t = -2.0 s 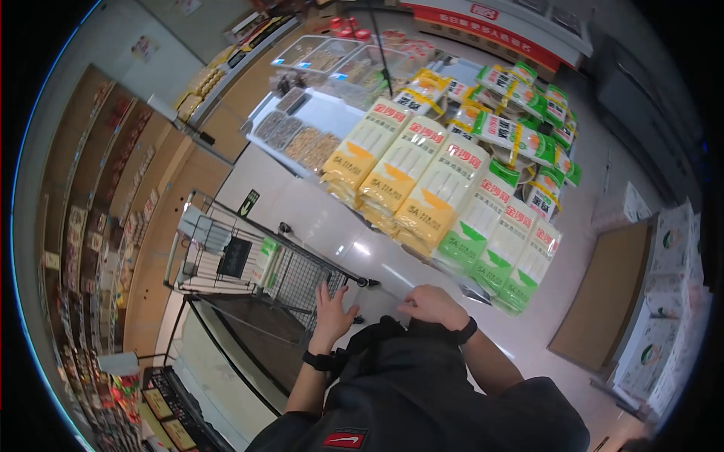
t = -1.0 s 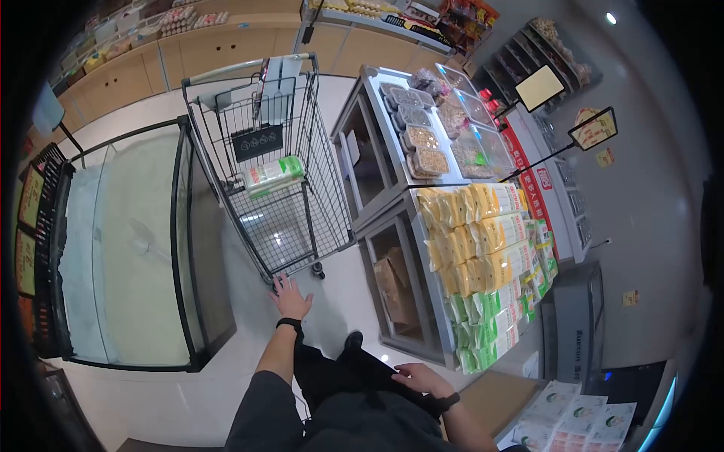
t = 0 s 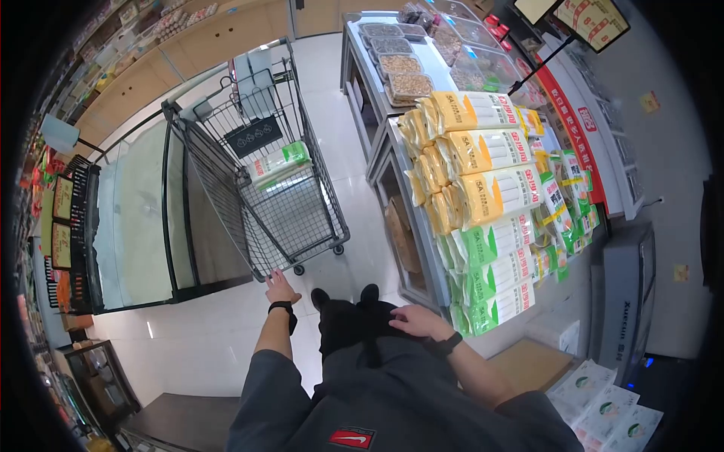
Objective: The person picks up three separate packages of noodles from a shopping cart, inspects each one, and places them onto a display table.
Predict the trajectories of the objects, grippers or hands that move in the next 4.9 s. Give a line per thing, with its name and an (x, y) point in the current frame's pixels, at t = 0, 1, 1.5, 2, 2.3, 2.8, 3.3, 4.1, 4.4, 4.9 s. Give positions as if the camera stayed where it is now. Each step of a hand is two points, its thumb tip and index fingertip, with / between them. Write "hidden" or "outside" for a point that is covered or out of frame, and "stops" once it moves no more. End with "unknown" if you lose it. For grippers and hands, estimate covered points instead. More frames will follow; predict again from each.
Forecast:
metal wire shopping cart: (271, 179) (279, 228) stops
green and white noodle package: (278, 162) (278, 162) (278, 162) (291, 218) (288, 234) (290, 271) (358, 312) (454, 337) (474, 323) (487, 333)
left hand: (300, 298)/(277, 269) (284, 294)/(279, 292) (261, 228)/(253, 232) (265, 226)/(263, 233) (264, 244)/(266, 246) (256, 277)/(262, 275) (304, 316)/(316, 310) (471, 320)/(480, 324) (485, 350)/(493, 325) (513, 342)/(518, 327)
right hand: (392, 323)/(393, 313) (301, 285)/(306, 278) (288, 223)/(293, 226) (295, 207)/(297, 212) (291, 221)/(294, 222) (306, 272)/(303, 266) (442, 309)/(414, 302) (505, 395)/(502, 377) (503, 383)/(503, 360) (521, 390)/(483, 354)

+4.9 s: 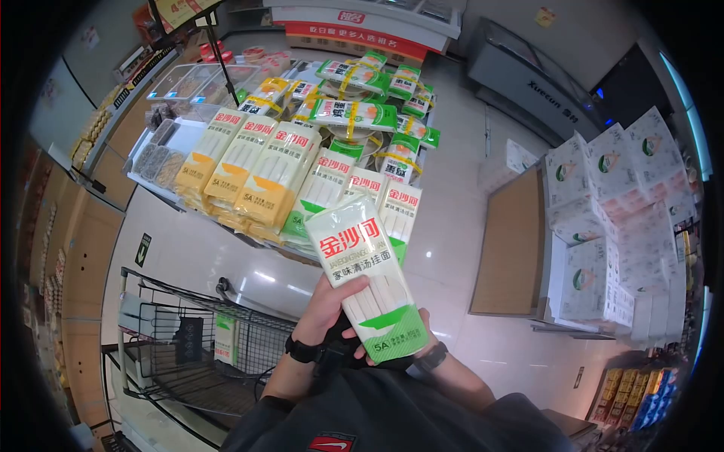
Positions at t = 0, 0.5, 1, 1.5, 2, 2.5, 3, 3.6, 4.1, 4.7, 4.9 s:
green and white noodle package: (366, 280) (361, 280) (346, 288) (343, 275) (362, 274) (378, 275) (374, 264) (364, 267) (360, 277) (362, 272) (370, 291)
left hand: (363, 280)/(365, 258) (367, 288)/(344, 255) (346, 291)/(355, 266) (340, 278)/(337, 257) (357, 296)/(353, 269) (375, 297)/(374, 273) (360, 286)/(357, 258) (362, 297)/(359, 270) (354, 304)/(354, 286) (354, 295)/(345, 262) (349, 291)/(359, 278)
right hand: (431, 300)/(357, 310) (386, 333)/(375, 290) (386, 337)/(358, 316) (392, 327)/(373, 296) (403, 293)/(367, 292) (403, 291)/(365, 302) (397, 308)/(398, 258) (393, 296)/(390, 268) (389, 299)/(383, 273) (390, 295)/(386, 267) (396, 290)/(389, 268)

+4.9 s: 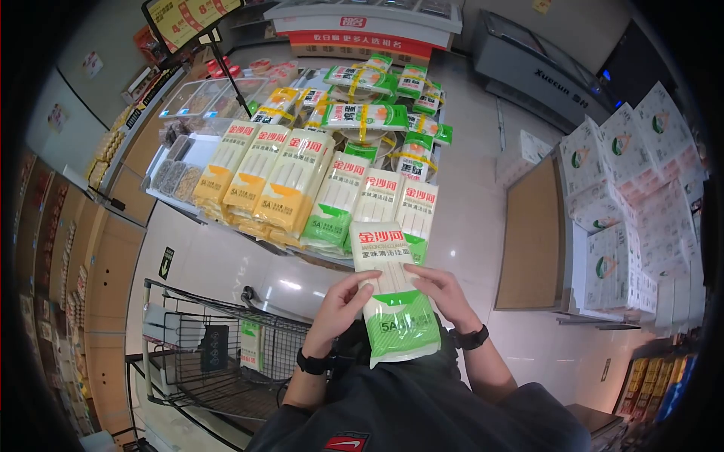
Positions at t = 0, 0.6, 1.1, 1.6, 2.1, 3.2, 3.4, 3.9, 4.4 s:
green and white noodle package: (390, 288) (398, 294) (378, 265) (370, 246) (345, 194) (336, 194) stops
left hand: (369, 288)/(378, 275) (355, 273)/(377, 276) (368, 295)/(358, 256) (351, 265)/(342, 241) (319, 232)/(304, 234) (329, 267)/(311, 271) (329, 325)/(318, 323) (325, 436)/(324, 430) (291, 434)/(289, 429)
right hand: (415, 285)/(408, 264) (428, 276)/(410, 274) (401, 290)/(402, 258) (377, 257)/(373, 236) (350, 194)/(348, 188) (362, 228)/(380, 241) (355, 282)/(377, 291) (336, 416)/(361, 416) (279, 407)/(293, 409)

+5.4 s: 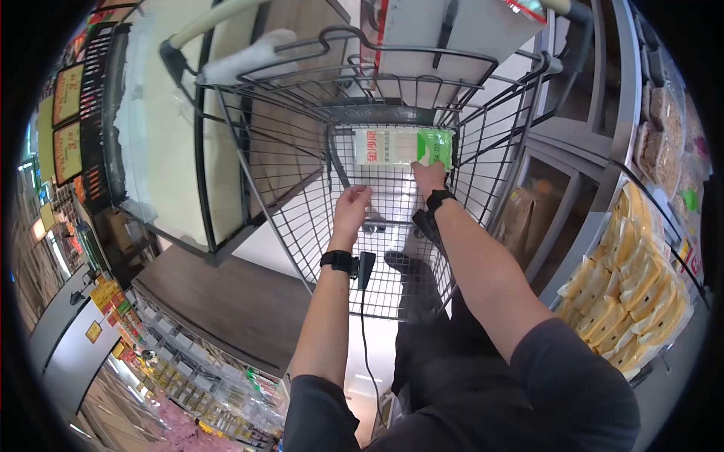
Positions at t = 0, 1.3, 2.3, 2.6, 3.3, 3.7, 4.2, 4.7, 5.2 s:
green and white noodle package: (403, 147) (385, 220) (382, 435) outside outside outside outside outside outside
left hand: (369, 188)/(366, 187) (363, 241)/(361, 240) (331, 438)/(333, 424) outside outside outside outside outside outside
right hand: (414, 164)/(433, 164) (402, 191)/(415, 187) outside/(417, 443) outside outside outside outside outside outside

